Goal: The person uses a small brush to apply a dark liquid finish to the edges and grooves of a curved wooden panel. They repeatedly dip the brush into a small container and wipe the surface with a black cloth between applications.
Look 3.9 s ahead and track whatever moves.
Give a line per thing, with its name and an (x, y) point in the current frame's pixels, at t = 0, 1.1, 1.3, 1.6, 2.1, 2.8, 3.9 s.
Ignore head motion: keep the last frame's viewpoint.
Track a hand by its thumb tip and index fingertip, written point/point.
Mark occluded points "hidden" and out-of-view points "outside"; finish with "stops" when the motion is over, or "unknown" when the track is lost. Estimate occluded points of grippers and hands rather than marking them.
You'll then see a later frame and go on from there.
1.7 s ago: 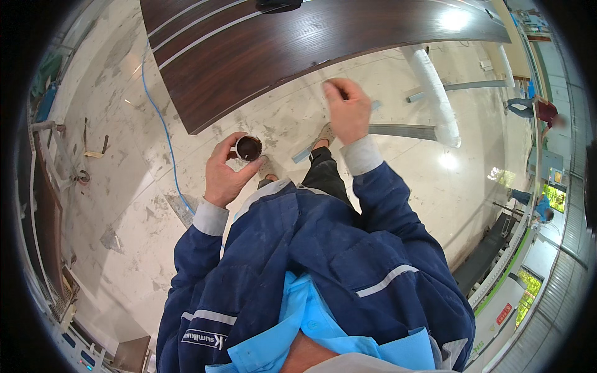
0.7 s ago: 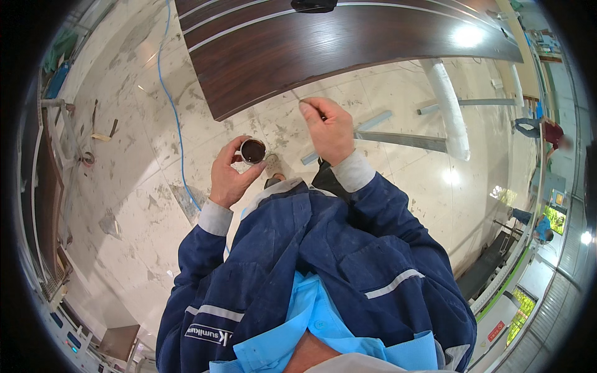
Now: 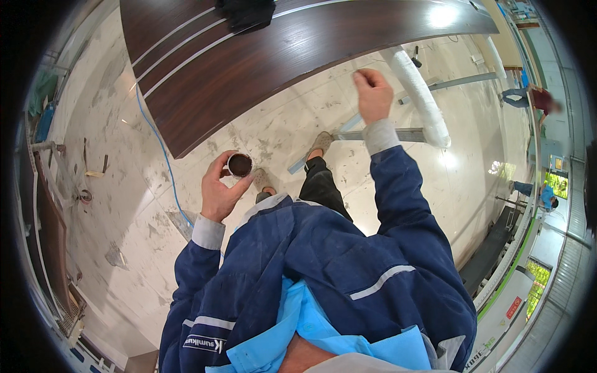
small white container: (240, 165) (274, 145) (273, 148) (247, 167) (215, 198) (216, 221) (152, 211)
small thin brush: (355, 68) (404, 52) (367, 64) (275, 105) (225, 138) (225, 224) (232, 133)
left hand: (251, 177)/(237, 153) (283, 158)/(271, 133) (281, 160)/(269, 135) (257, 179)/(243, 154) (227, 208)/(211, 186) (225, 231)/(210, 207) (160, 224)/(153, 199)
right hand: (355, 74)/(356, 72) (403, 57)/(403, 57) (366, 74)/(368, 71) (278, 116)/(280, 112) (231, 149)/(233, 144) (231, 223)/(229, 218) (230, 148)/(234, 143)

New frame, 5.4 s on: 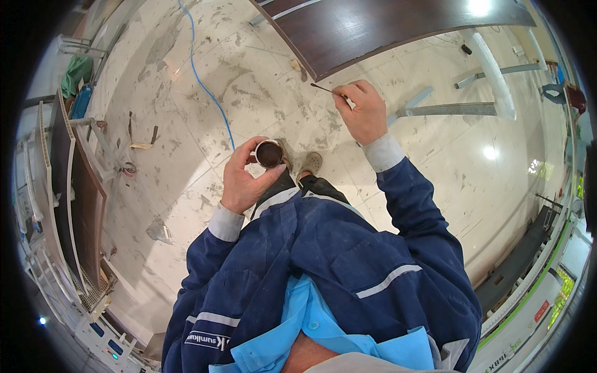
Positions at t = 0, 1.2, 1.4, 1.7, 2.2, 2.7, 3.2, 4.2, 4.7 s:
small white container: (269, 154) (289, 127) (283, 95) (233, 49) (227, 63) (226, 100) (208, 75) (251, 92) (244, 48)
small thin brush: (326, 90) (290, 85) (285, 56) (266, 55) (234, 54) (202, 57) (195, 40) (286, 64) (392, 56)
black cloth: outside outside outside outside (285, 63) (472, 36) (364, 49) outside outside
left hand: (280, 168)/(266, 140) (296, 158)/(297, 110) (290, 124)/(289, 81) (247, 70)/(237, 38) (244, 73)/(223, 48) (241, 107)/(221, 77) (221, 87)/(203, 60) (242, 118)/(268, 72) (245, 69)/(262, 33)
right hand: (336, 96)/(336, 92) (292, 95)/(290, 95) (306, 50)/(303, 49) outside (305, 54)/(303, 48) (484, 26)/(483, 27) (374, 52)/(378, 44) (300, 53)/(286, 50) (396, 68)/(397, 64)

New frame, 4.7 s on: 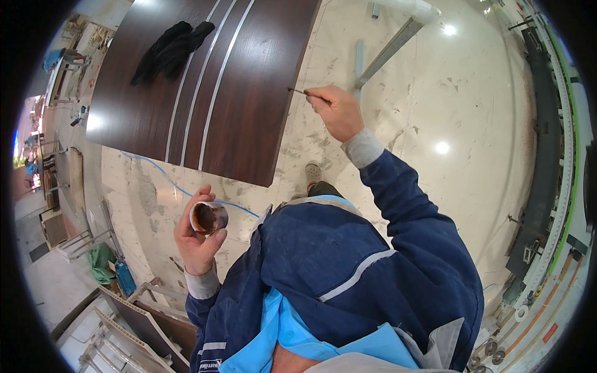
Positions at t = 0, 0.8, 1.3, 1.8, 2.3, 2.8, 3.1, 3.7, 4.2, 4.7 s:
small white container: (208, 217) (187, 204) (159, 180) (176, 202) (183, 214) (164, 204) (160, 205) (177, 206) (217, 212) (202, 198)
small thin brush: (299, 91) (312, 55) (299, 182) (283, 182) (283, 175) (276, 165) (281, 163) (274, 187) (213, 232) (269, 206)
left hand: (223, 233)/(205, 192) (198, 220)/(186, 178) (163, 200)/(168, 160) (177, 223)/(188, 189) (182, 233)/(196, 202) (161, 220)/(178, 196) (157, 219)/(174, 199) (175, 220)/(189, 200) (210, 222)/(224, 204) (200, 213)/(212, 189)
right hand: (313, 98)/(310, 92) (322, 64)/(320, 60) (305, 188)/(304, 180) (284, 197)/(288, 191) (272, 182)/(275, 174) (267, 170)/(271, 164) (272, 169)/(275, 164) (262, 195)/(266, 189) (218, 240)/(216, 235) (258, 218)/(265, 214)

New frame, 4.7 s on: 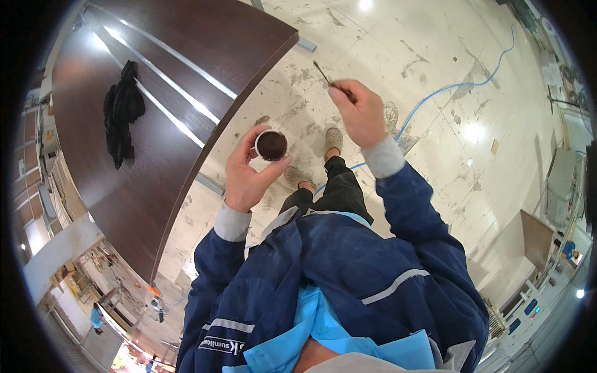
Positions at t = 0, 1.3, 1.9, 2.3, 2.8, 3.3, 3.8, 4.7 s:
small white container: (271, 145) (264, 156) (260, 163) (259, 166) (256, 173) (251, 187) (252, 199) (247, 206)
small thin brush: (323, 74) (295, 56) (299, 56) (304, 45) (294, 64) (271, 90) (269, 90) (252, 114)
left hand: (287, 160)/(269, 129) (281, 170)/(264, 140) (277, 176)/(261, 146) (276, 180)/(259, 149) (273, 187)/(255, 155) (267, 200)/(249, 171) (268, 212)/(250, 184) (260, 220)/(244, 193)
right hand: (330, 92)/(330, 88) (300, 73)/(299, 72) (299, 70)/(299, 70) (306, 65)/(306, 62) (304, 73)/(305, 68) (289, 92)/(290, 86) (275, 106)/(276, 102) (263, 126)/(264, 123)

